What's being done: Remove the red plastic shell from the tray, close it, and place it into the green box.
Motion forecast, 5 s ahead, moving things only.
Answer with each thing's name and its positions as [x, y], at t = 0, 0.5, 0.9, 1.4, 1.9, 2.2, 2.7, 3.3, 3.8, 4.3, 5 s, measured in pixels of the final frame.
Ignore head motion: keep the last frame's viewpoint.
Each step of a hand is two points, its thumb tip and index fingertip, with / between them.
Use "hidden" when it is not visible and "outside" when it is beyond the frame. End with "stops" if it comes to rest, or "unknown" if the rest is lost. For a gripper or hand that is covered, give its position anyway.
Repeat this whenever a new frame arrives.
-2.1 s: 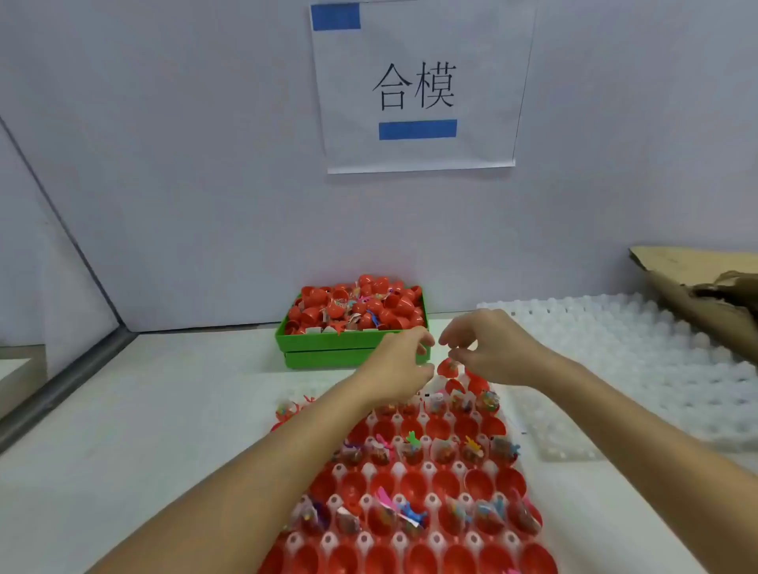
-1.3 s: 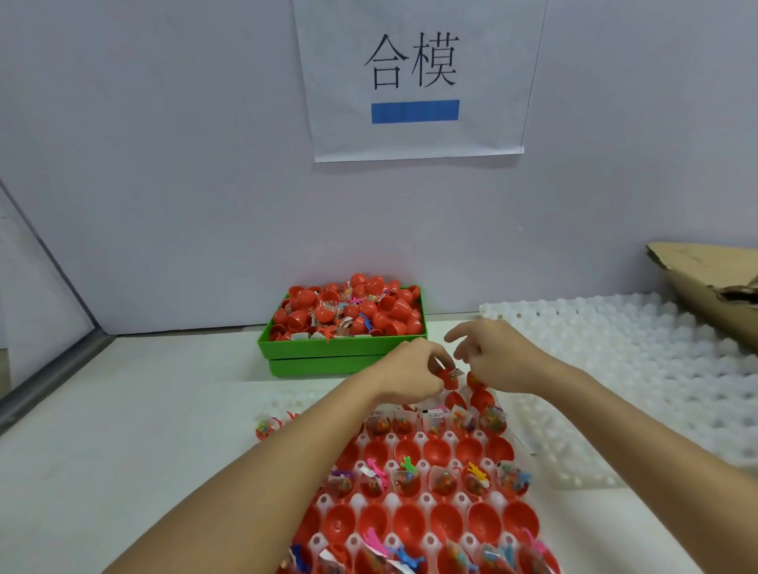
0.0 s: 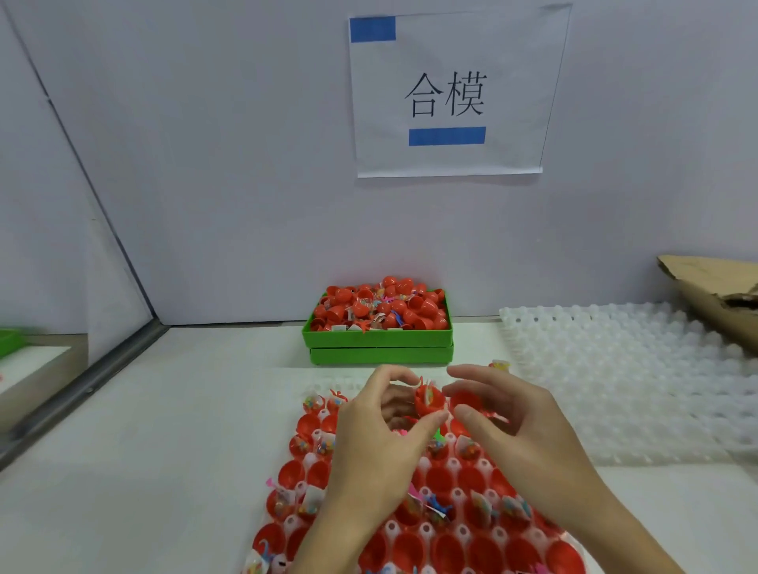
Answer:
red plastic egg shell: [443, 400] [456, 423] [455, 427] [460, 427] [459, 428] [454, 432] [455, 428] [448, 432] [447, 426] stops
left hand: [451, 413]/[431, 387] [451, 435]/[454, 405] [450, 437]/[443, 405] [453, 437]/[460, 421] [451, 444]/[453, 407] [449, 440]/[452, 419] [449, 440]/[453, 424] [443, 438]/[454, 426] [456, 445]/[457, 400] [439, 430]/[451, 404] [448, 443]/[453, 399]
right hand: [454, 410]/[444, 377] [463, 434]/[448, 402] [462, 442]/[439, 417] [468, 435]/[448, 413] [468, 442]/[449, 431] [452, 456]/[452, 409] [468, 444]/[451, 411] [459, 448]/[443, 412] [458, 438]/[450, 397] [456, 442]/[450, 408] [456, 442]/[448, 401]

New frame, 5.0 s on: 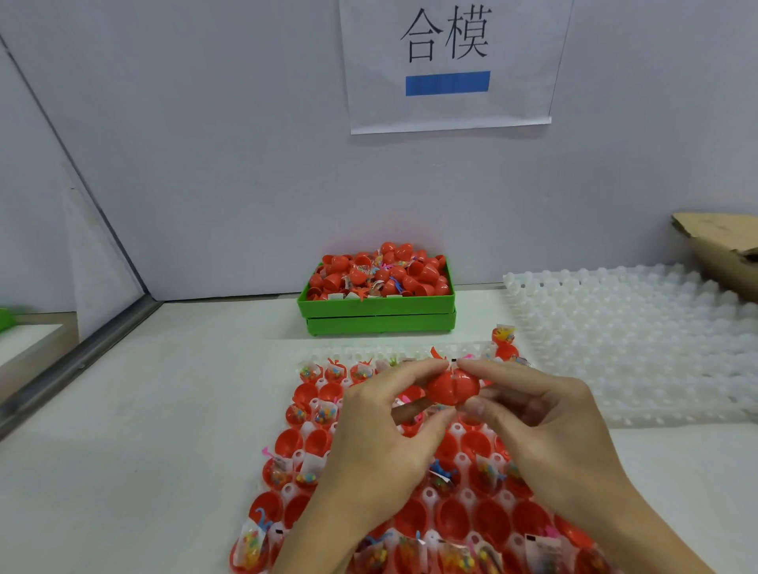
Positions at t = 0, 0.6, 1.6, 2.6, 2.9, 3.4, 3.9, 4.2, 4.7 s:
red plastic egg shell: [451, 387] [453, 391] [451, 402] [443, 381] [438, 394] [429, 379] [423, 376] [424, 378] [430, 372]
left hand: [452, 405]/[456, 359] [454, 410]/[463, 370] [445, 413]/[461, 376] [457, 393]/[463, 359] [439, 390]/[450, 361] [413, 368]/[426, 354] [417, 390]/[427, 361] [396, 368]/[419, 360] [404, 394]/[413, 359]
right hand: [460, 404]/[452, 359] [464, 407]/[458, 363] [475, 414]/[454, 391] [446, 393]/[428, 361] [441, 400]/[424, 364] [420, 414]/[422, 353] [438, 389]/[429, 354] [436, 391]/[432, 355] [439, 383]/[438, 354]

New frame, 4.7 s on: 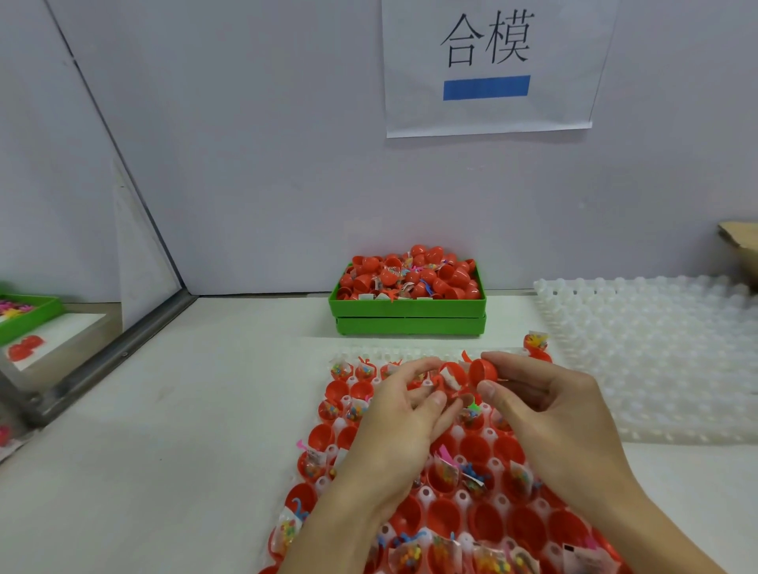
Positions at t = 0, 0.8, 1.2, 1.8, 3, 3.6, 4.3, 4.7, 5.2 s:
left hand: [438, 395]/[447, 361] [419, 360]/[428, 361] [436, 357]/[432, 368] [453, 371]/[439, 369] [466, 381]/[471, 361] [480, 391]/[460, 367] [472, 380]/[480, 368] [479, 401]/[477, 352] [480, 391]/[490, 350]
right hand: [475, 386]/[475, 357] [488, 382]/[490, 352] [472, 393]/[473, 360] [470, 400]/[464, 368] [475, 389]/[472, 360] [482, 394]/[474, 357] [477, 399]/[475, 360] [488, 396]/[488, 356] [478, 400]/[481, 368]

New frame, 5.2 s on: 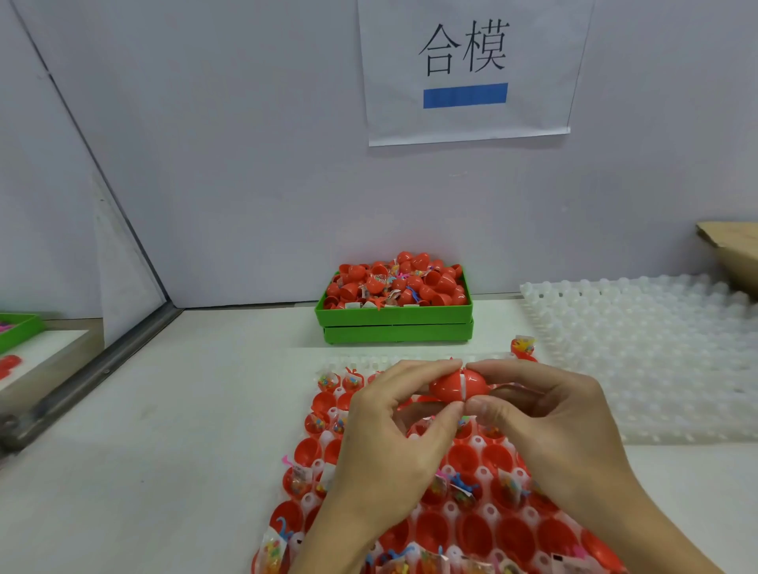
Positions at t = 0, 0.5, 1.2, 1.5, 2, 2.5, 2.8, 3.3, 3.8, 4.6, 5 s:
red plastic egg shell: [459, 386] [453, 389] [457, 387] [458, 391] [456, 397] [449, 401] [463, 395] [458, 399] [462, 388] [449, 386] [452, 404]
left hand: [464, 400]/[472, 359] [454, 391]/[468, 382] [462, 398]/[451, 351] [454, 408]/[470, 371] [447, 409]/[470, 372] [433, 408]/[454, 371] [475, 419]/[476, 375] [462, 393]/[479, 375] [445, 380]/[464, 365] [457, 403]/[458, 363] [442, 420]/[465, 388]
right hand: [462, 410]/[463, 377] [456, 417]/[458, 376] [463, 413]/[464, 366] [466, 417]/[461, 366] [475, 411]/[459, 381] [466, 406]/[444, 375] [449, 405]/[443, 388] [462, 411]/[441, 375] [445, 412]/[441, 373] [464, 400]/[458, 366] [473, 412]/[459, 400]

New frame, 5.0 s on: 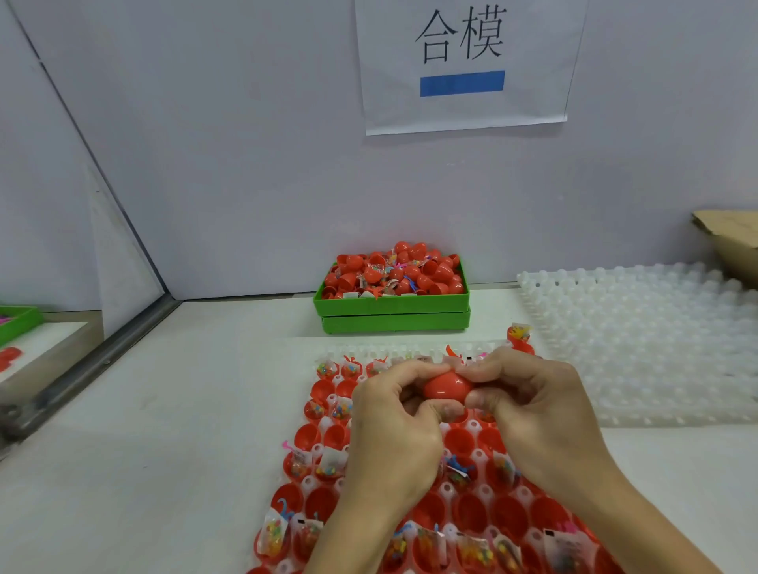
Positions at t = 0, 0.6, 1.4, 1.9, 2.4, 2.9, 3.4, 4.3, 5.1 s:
red plastic egg shell: [448, 388] [448, 375] [449, 380] [465, 365] [457, 374] [474, 362] [465, 369] [447, 390] [454, 373]
left hand: [439, 404]/[460, 373] [456, 368]/[458, 360] [453, 391]/[460, 389] [472, 369]/[456, 342] [452, 369]/[464, 348] [475, 379]/[477, 354] [473, 385]/[468, 346] [429, 401]/[450, 376] [473, 381]/[454, 335]
right hand: [468, 397]/[455, 384] [458, 390]/[452, 363] [460, 378]/[442, 385] [457, 379]/[441, 366] [444, 384]/[430, 369] [495, 331]/[426, 375] [477, 365]/[464, 353] [466, 394]/[449, 382] [466, 374]/[445, 353]

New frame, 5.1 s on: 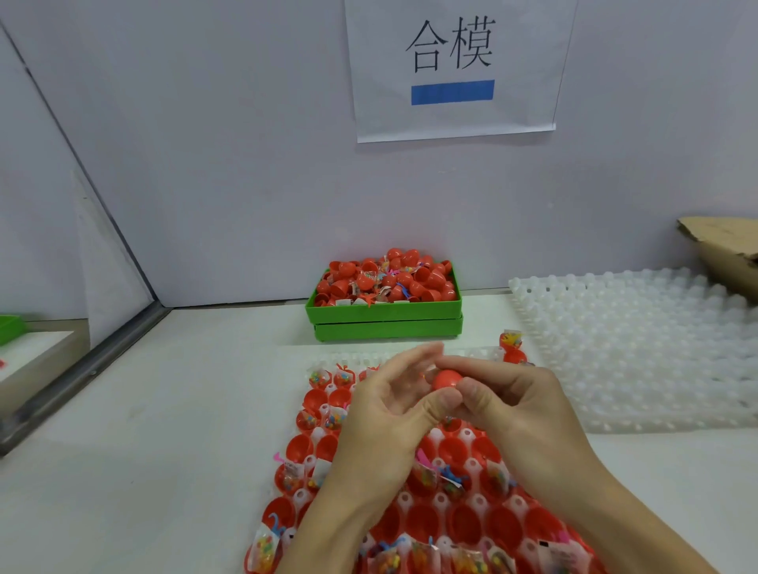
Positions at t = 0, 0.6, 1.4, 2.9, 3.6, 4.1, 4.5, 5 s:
red plastic egg shell: [447, 382] [435, 380] [443, 380] [459, 389] [443, 373] [424, 229] [393, 238] hidden
left hand: [466, 391]/[446, 344] [426, 370]/[447, 346] [448, 379]/[448, 371] [463, 399]/[480, 378] [447, 383]/[445, 361] [413, 215]/[420, 237] [384, 216]/[366, 237] [370, 267]/[378, 260]
right hand: [458, 383]/[437, 362] [451, 387]/[430, 356] [444, 403]/[443, 370] [466, 405]/[453, 367] [465, 405]/[461, 357] [422, 234]/[408, 223] [395, 223]/[418, 233] [497, 285]/[480, 287]

